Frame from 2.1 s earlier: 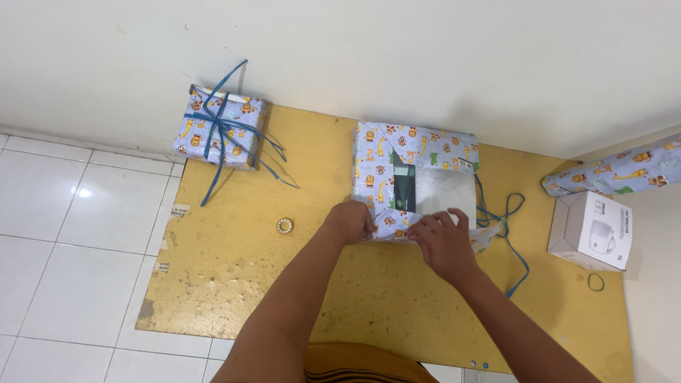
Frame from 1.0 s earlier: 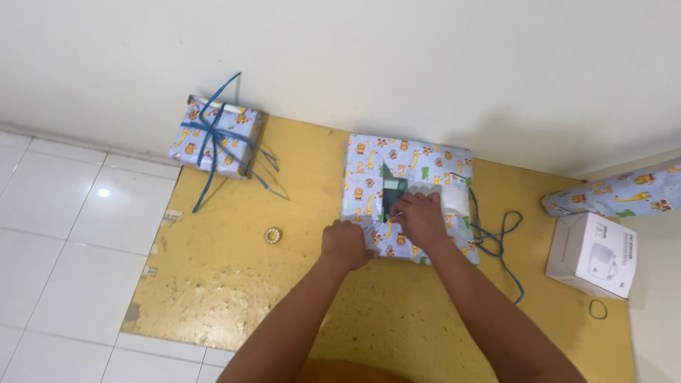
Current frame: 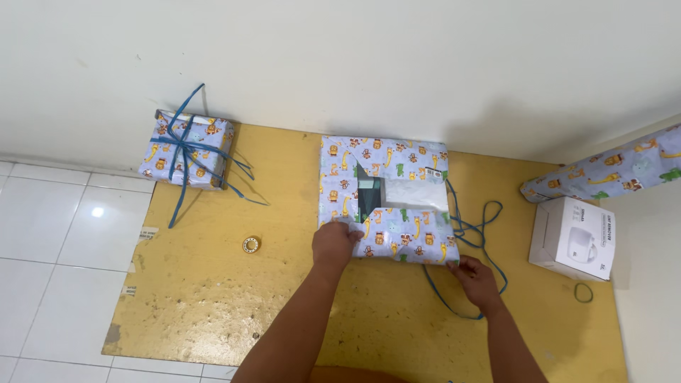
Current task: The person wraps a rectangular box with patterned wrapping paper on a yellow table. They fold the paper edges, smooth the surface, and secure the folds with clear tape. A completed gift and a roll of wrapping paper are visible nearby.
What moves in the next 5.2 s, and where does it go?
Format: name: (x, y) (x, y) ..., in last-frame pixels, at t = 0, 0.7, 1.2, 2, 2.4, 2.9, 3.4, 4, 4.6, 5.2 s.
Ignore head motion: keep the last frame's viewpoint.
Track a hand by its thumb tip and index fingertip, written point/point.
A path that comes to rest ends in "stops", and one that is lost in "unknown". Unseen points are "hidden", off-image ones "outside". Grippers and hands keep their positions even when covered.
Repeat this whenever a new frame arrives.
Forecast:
small roll of clear tape: (251, 245) (251, 245) (251, 245) (251, 245) (253, 243) (255, 240) (348, 228) (362, 225) stops
left hand: (362, 234)/(347, 242) (361, 232)/(348, 238) (354, 241)/(349, 227) (347, 250)/(348, 224) (274, 243)/(258, 233) (268, 244)/(256, 232) (352, 233)/(345, 216) (363, 230)/(358, 222) (365, 230)/(359, 221) (365, 227)/(362, 217)
right hand: (449, 265)/(451, 264) (383, 249)/(386, 237) (363, 250)/(370, 224) (359, 248)/(370, 221) (357, 246)/(369, 224) (356, 244)/(369, 223) (356, 245)/(368, 222) (369, 230)/(370, 218) (367, 220)/(365, 215) (363, 215)/(363, 213)

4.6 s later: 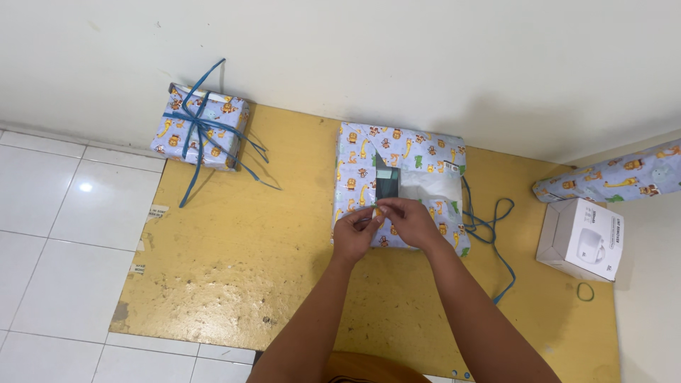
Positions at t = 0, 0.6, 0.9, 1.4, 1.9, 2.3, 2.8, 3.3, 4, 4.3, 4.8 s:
small roll of clear tape: (378, 213) (377, 213) (379, 215) (374, 223) (370, 228) (381, 226) (380, 227) hidden hidden hidden hidden
left hand: (381, 219)/(374, 210) (382, 216)/(377, 206) (380, 212)/(378, 216) (373, 211)/(374, 211) (369, 214)/(372, 211) (381, 210)/(381, 213) (380, 212)/(379, 216) (379, 216)/(373, 213) (368, 209)/(368, 204) (377, 212)/(371, 201) (381, 210)/(376, 203)
right hand: (384, 209)/(381, 204) (382, 203)/(381, 202) (382, 202)/(382, 200) (384, 234)/(381, 221) (382, 239)/(383, 218) (393, 229)/(382, 216) (396, 219)/(390, 212) (389, 222)/(392, 214) (390, 211)/(390, 210) stops

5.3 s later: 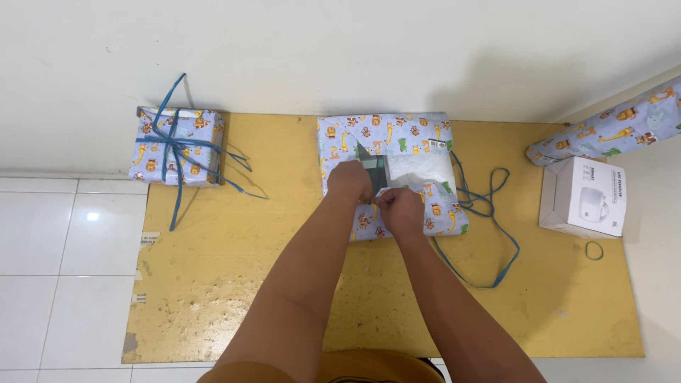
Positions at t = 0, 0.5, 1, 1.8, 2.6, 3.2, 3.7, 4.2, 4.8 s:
small roll of clear tape: hidden hidden hidden hidden hidden (275, 191) (269, 200) (250, 216) (300, 227)
left hand: (362, 197)/(357, 186) (361, 195)/(355, 183) (368, 202)/(357, 189) (365, 208)/(358, 206) (301, 228)/(296, 205) (294, 228)/(285, 204) (294, 227)/(277, 207) (293, 235)/(275, 214) (296, 237)/(290, 229)
right hand: (376, 201)/(382, 202) (373, 201)/(381, 204) (372, 205)/(381, 204) (373, 202)/(378, 205) (363, 198)/(378, 203) (383, 201)/(384, 199) (371, 219)/(378, 206) stops

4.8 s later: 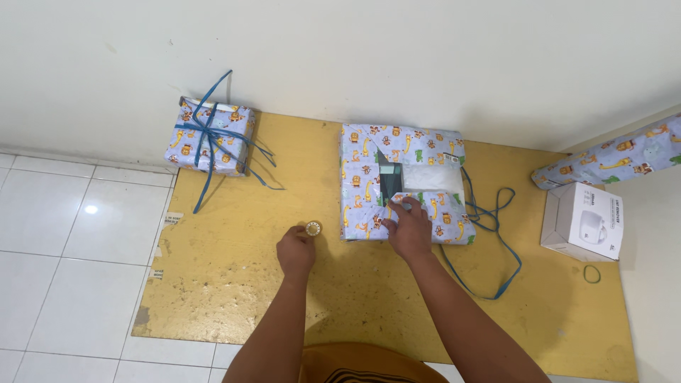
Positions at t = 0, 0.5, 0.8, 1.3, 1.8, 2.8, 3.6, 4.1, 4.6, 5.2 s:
left hand: (309, 237)/(304, 229) (316, 230)/(301, 233) (370, 214)/(364, 196) (395, 231)/(376, 200) (381, 226)/(356, 202) (357, 224)/(337, 219) (342, 227)/(336, 220) (351, 232)/(345, 216) (351, 234)/(347, 217) (403, 261)/(391, 226)
right hand: (385, 223)/(390, 204) (387, 224)/(392, 205) (390, 221)/(394, 200) (422, 254)/(429, 225) (475, 244)/(477, 235) (456, 236)/(461, 234) (365, 250)/(366, 232) (359, 242)/(364, 233) (413, 250)/(425, 238) (444, 258)/(468, 235)

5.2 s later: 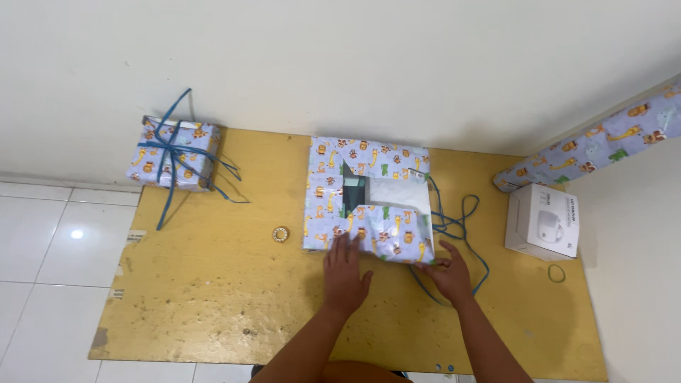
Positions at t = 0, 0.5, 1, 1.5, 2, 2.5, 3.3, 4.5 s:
box partly wrapped in animal-print paper: (369, 198) (382, 214) (379, 213) (376, 212) (377, 210) stops
left hand: (371, 273)/(357, 238) (361, 281)/(351, 245) (371, 280)/(351, 248) (369, 271)/(351, 248) (370, 268)/(352, 247) (371, 264)/(354, 246) (377, 252)/(369, 252) (378, 261)/(368, 253)
right hand: (417, 269)/(442, 244) (420, 288)/(443, 270) (426, 255)/(427, 252) (406, 281)/(422, 253) (400, 269)/(425, 248) (385, 271)/(388, 260) (392, 269)/(396, 252) (378, 274)/(377, 259)

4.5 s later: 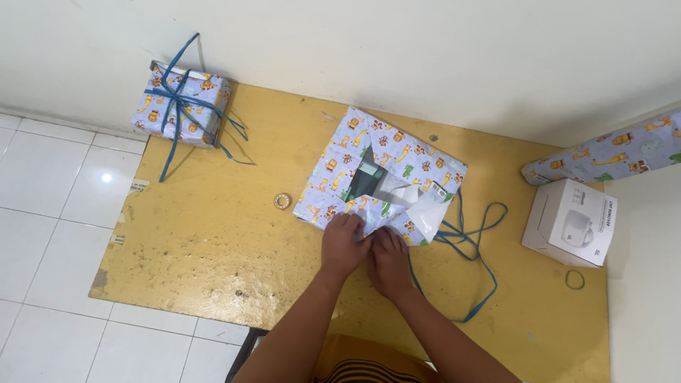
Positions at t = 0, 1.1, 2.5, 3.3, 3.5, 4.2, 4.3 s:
left hand: (371, 237)/(362, 228) (360, 241)/(357, 227) (353, 256)/(352, 233) (360, 246)/(354, 230) (359, 244)/(353, 228) (360, 237)/(353, 226) (366, 238)/(354, 228)
right hand: (370, 252)/(371, 236) (366, 257)/(364, 235) (417, 215)/(416, 207) (400, 229)/(429, 197) (392, 233)/(424, 213) (370, 248)/(369, 240) (372, 248)/(371, 240)

